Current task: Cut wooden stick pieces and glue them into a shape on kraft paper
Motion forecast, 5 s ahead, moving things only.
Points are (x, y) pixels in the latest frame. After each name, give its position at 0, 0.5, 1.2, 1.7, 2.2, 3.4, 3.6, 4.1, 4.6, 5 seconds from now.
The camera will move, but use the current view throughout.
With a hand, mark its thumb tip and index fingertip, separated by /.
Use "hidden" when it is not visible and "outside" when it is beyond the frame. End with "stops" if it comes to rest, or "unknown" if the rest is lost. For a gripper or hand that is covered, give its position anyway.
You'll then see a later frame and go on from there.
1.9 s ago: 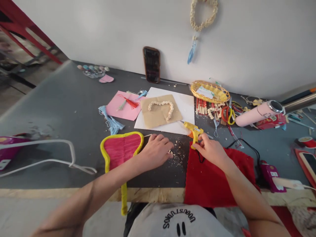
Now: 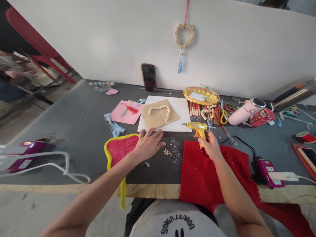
yellow hot glue gun: (199, 128) (202, 125) (199, 127) (197, 126) (197, 127) (200, 130) (199, 131) (194, 129) (187, 137) (189, 136)
kraft paper with wooden heart outline: (159, 114) (159, 114) (162, 113) hidden hidden (153, 116) stops
tiny cut wooden stick piece: hidden hidden hidden hidden hidden hidden hidden (170, 137) (165, 132) (164, 131)
left hand: (164, 142)/(165, 135) (166, 137)/(168, 132) (146, 115)/(143, 110) unknown
right hand: (199, 137)/(201, 133) (200, 135)/(202, 132) (198, 136)/(201, 132) (198, 136)/(200, 132) (197, 137)/(200, 132) (199, 141)/(199, 135) (198, 141)/(198, 137) (194, 137)/(191, 135) (188, 145)/(182, 147) (189, 142)/(184, 143)

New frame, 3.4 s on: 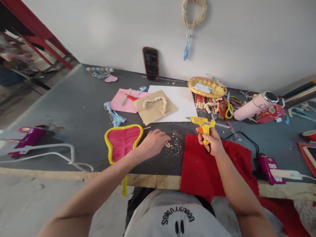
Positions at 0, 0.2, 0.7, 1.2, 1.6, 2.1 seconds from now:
yellow hot glue gun: (204, 124) (203, 124) (199, 122) (191, 131) (192, 129) (192, 128)
tiny cut wooden stick piece: hidden hidden (172, 129) (167, 123) (167, 122) (153, 66)
left hand: (165, 142)/(170, 141) (165, 141)/(167, 143) (172, 127)/(171, 128) (168, 123)/(166, 123) (167, 124)/(165, 123) (154, 68)/(153, 66)
right hand: (203, 134)/(203, 129) (202, 135)/(202, 130) (198, 130)/(195, 129) (191, 138)/(185, 140) (192, 135)/(187, 137) (193, 133)/(187, 134)

